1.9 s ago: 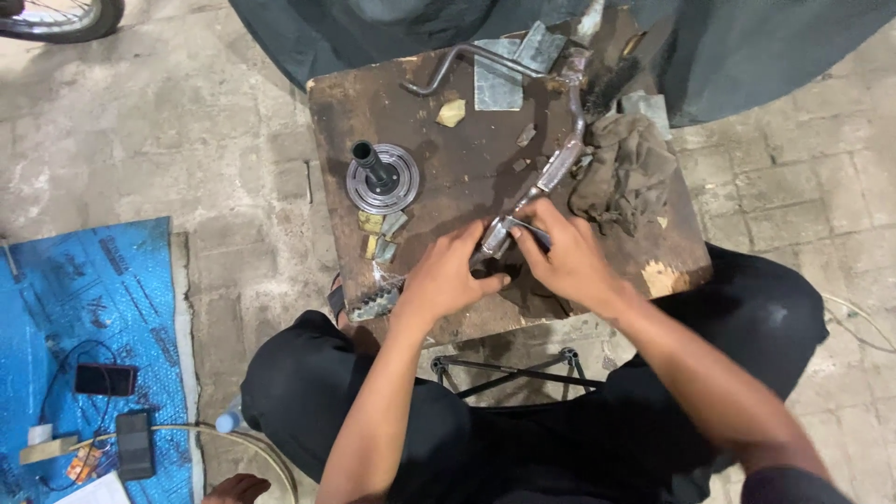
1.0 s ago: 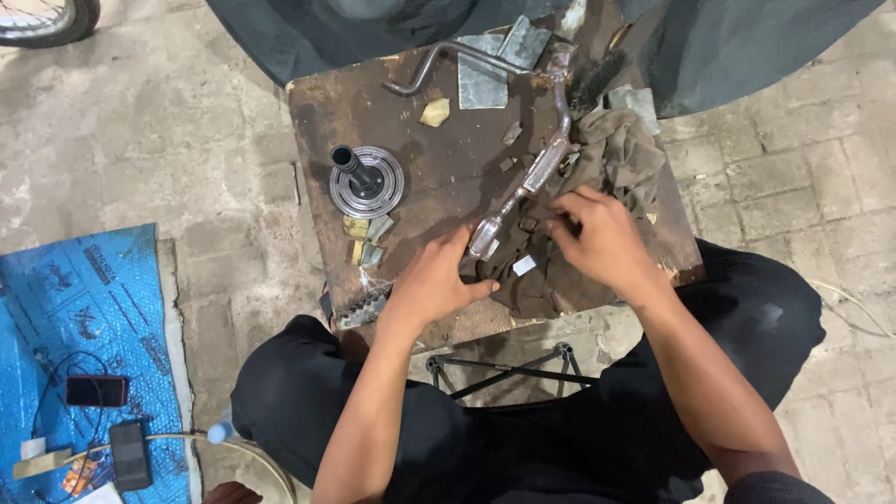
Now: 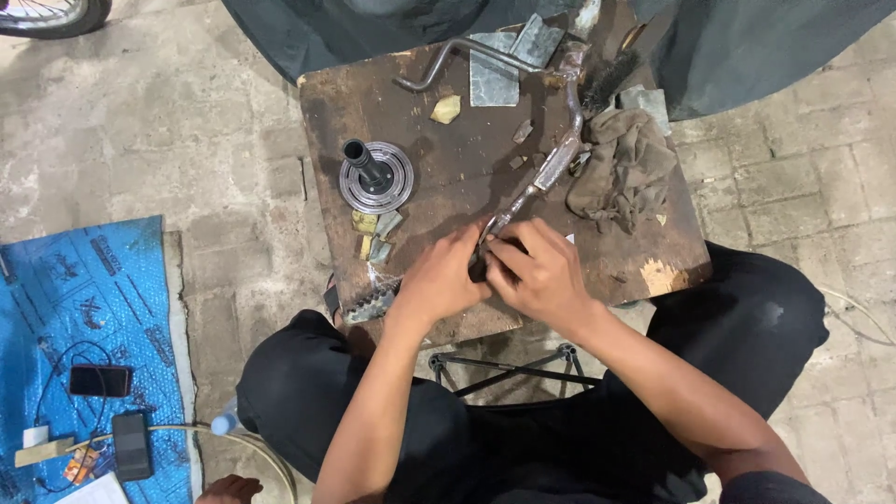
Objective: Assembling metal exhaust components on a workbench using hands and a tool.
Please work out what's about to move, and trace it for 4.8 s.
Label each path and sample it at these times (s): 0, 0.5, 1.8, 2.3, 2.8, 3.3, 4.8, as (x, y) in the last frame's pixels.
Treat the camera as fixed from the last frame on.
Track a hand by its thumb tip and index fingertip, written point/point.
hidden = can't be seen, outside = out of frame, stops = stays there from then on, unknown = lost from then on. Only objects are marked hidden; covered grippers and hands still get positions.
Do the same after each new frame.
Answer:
long bent metal lever with serrated pedal: (526, 195) (528, 198) (529, 193) (544, 195) (549, 200) (542, 217) (535, 194)
left hand: (499, 291)/(489, 232) (493, 293)/(487, 233) (502, 292)/(484, 232) (502, 279)/(501, 236) (514, 279)/(498, 229) (515, 288)/(490, 237) (509, 283)/(483, 233)
right hand: (491, 249)/(490, 250) (490, 251)/(488, 252) (496, 253)/(489, 253) (503, 256)/(497, 255) (519, 247)/(522, 246) (664, 244)/(662, 223) (519, 231)/(510, 235)

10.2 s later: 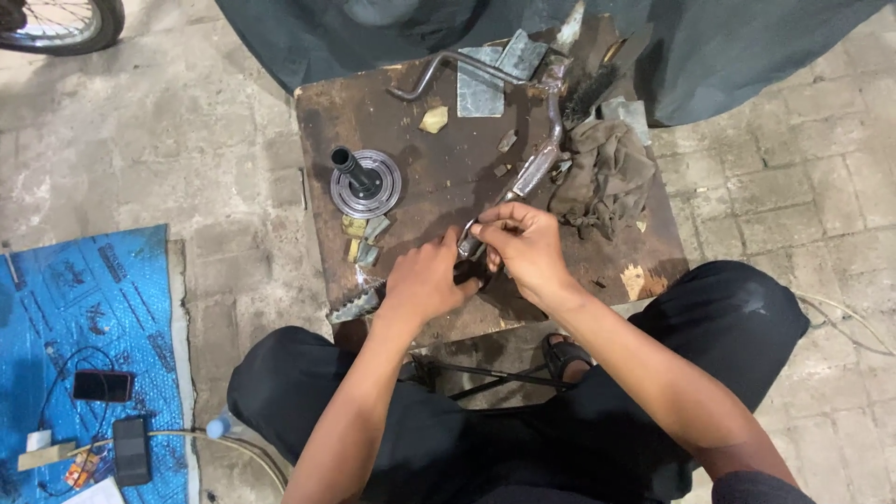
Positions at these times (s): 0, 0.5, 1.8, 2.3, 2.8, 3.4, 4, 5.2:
left hand: (474, 288)/(454, 242) (489, 273)/(475, 226) (476, 273)/(478, 220) stops
right hand: (479, 230)/(481, 220) (491, 224)/(492, 212) (493, 235)/(484, 240) (484, 241)/(483, 246) (474, 244)/(472, 249) (485, 233)/(477, 238) (501, 219)/(486, 225) (502, 231)/(484, 231)

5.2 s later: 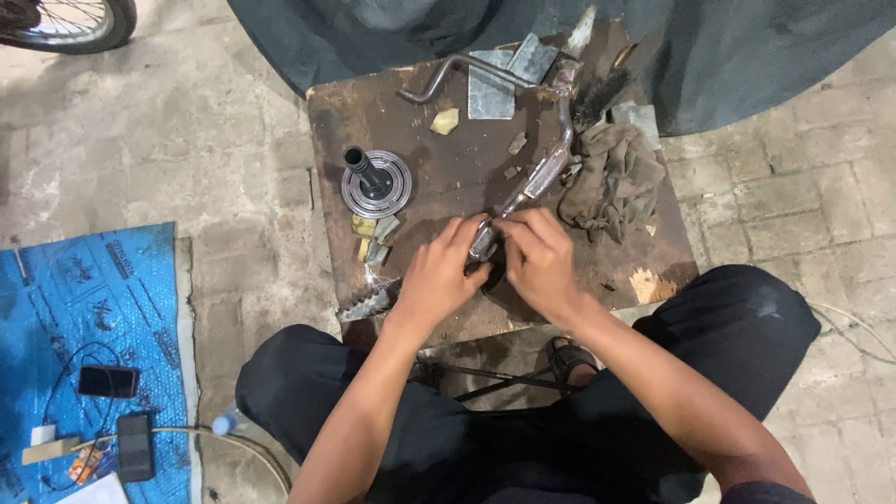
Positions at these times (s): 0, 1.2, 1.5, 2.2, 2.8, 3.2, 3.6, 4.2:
left hand: (484, 270)/(487, 221) (470, 273)/(465, 260) (477, 274)/(468, 265) (479, 276)/(467, 244) (478, 280)/(466, 240) (476, 280)/(467, 242) (476, 279)/(469, 244) (473, 280)/(462, 250)
right hand: (511, 230)/(494, 230) (507, 236)/(500, 230) (494, 250)/(487, 248) (489, 253)/(484, 253) (509, 233)/(507, 234) (493, 247)/(494, 246) stops

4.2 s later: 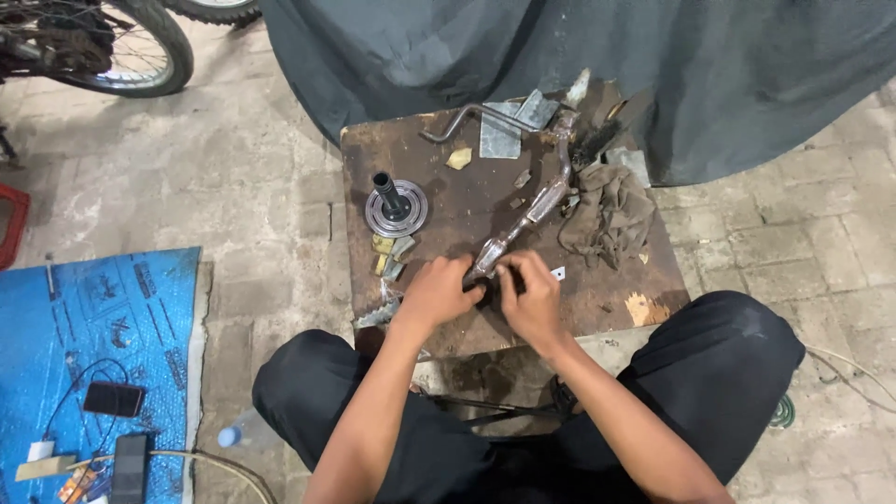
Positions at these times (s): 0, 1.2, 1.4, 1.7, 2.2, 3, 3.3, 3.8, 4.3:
right hand: (500, 266)/(499, 267) (503, 274)/(498, 275) (504, 276)/(498, 275) (510, 277)/(505, 279) (512, 267)/(507, 269) (514, 252)/(510, 249) (505, 261)/(503, 261) (511, 248)/(509, 251) (504, 255)/(507, 255)

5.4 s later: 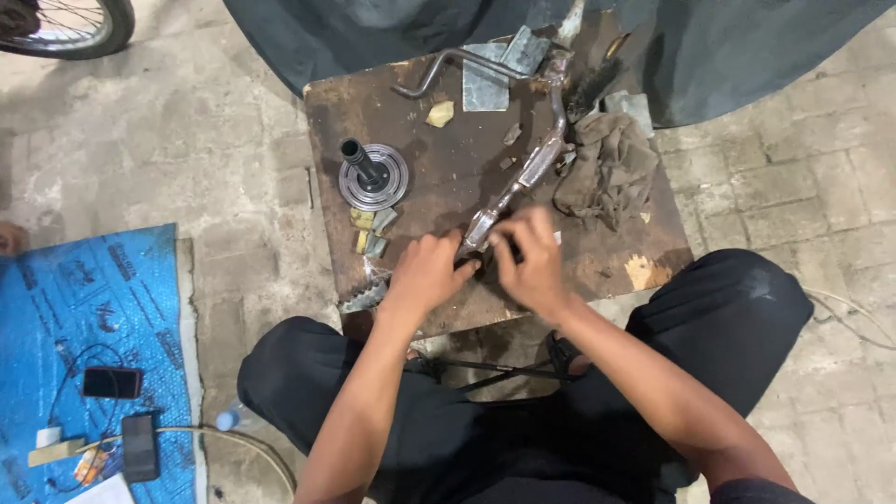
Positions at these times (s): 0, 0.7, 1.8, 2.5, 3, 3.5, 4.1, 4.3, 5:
left hand: (472, 272)/(460, 244) (474, 269)/(459, 244) (474, 269)/(459, 247) (471, 271)/(458, 248) (473, 271)/(459, 245) (488, 362)/(518, 294) (420, 437)/(510, 463) (418, 419)/(489, 450) (424, 398)/(474, 467)

